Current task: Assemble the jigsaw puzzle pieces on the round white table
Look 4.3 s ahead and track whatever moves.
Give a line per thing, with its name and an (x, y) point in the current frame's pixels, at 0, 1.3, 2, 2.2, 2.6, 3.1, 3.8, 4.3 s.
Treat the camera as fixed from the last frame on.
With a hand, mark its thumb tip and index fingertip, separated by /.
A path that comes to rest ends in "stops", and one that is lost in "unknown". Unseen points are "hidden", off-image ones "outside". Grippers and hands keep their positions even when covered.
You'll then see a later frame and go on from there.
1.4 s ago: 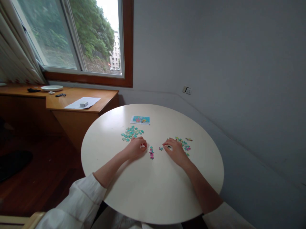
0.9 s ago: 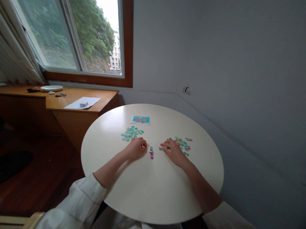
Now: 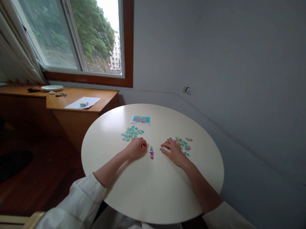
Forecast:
blue-green puzzle piece: (162, 149) (162, 150) (162, 150) (162, 150) (162, 150) (165, 142) (166, 141) (163, 144)
right hand: (162, 149)/(161, 147) (163, 149)/(162, 149) (164, 151)/(163, 149) (164, 151)/(163, 149) (164, 150)/(163, 149) (167, 142)/(166, 140) (169, 141)/(165, 139) (165, 144)/(162, 142)

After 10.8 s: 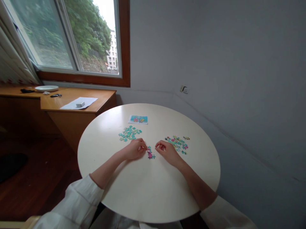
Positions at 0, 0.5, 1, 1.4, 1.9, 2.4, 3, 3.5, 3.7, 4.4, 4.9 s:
right hand: (156, 148)/(156, 148) (172, 139)/(170, 137) (168, 143)/(166, 140) (168, 144)/(165, 140) (167, 146)/(166, 140) (173, 145)/(171, 140) (173, 146)/(169, 141) (170, 146)/(169, 141) stops

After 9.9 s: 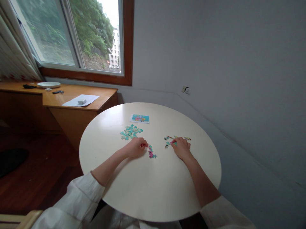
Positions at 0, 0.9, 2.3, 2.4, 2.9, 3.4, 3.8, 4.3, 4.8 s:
pink puzzle piece: (172, 143) (172, 143) (173, 143) (173, 142) (171, 138) (172, 139) (172, 140) (165, 140) (155, 144)
left hand: (144, 146)/(148, 149) (144, 146)/(148, 149) (144, 146)/(148, 149) (144, 146)/(148, 149) (143, 146)/(148, 149) (143, 146)/(148, 149) (144, 146)/(148, 149) (145, 145)/(148, 147) (150, 146)/(150, 146)
right hand: (172, 143)/(173, 143) (172, 143)/(173, 143) (172, 143)/(171, 141) (172, 143)/(171, 141) (173, 138)/(171, 138) (172, 140)/(171, 140) (173, 141)/(171, 141) (166, 139)/(166, 140) (156, 143)/(157, 143)

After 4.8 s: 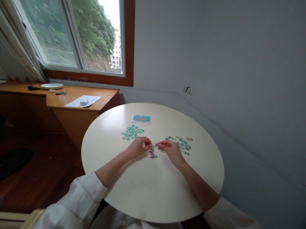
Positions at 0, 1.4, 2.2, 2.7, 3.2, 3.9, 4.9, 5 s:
pink puzzle piece: (156, 144) (151, 140) (149, 134) (146, 132) (147, 135) (152, 143) (155, 148) (155, 148)
left hand: (151, 146)/(151, 147) (148, 141)/(149, 142) (148, 136)/(146, 137) (146, 133)/(144, 135) (145, 134)/(144, 135) (151, 144)/(150, 142) (152, 150)/(152, 148) (152, 150)/(152, 148)
right hand: (158, 144)/(158, 144) (157, 145)/(158, 145) (159, 146)/(159, 146) (159, 146)/(158, 148) (159, 147)/(158, 148) (158, 147)/(157, 148) stops

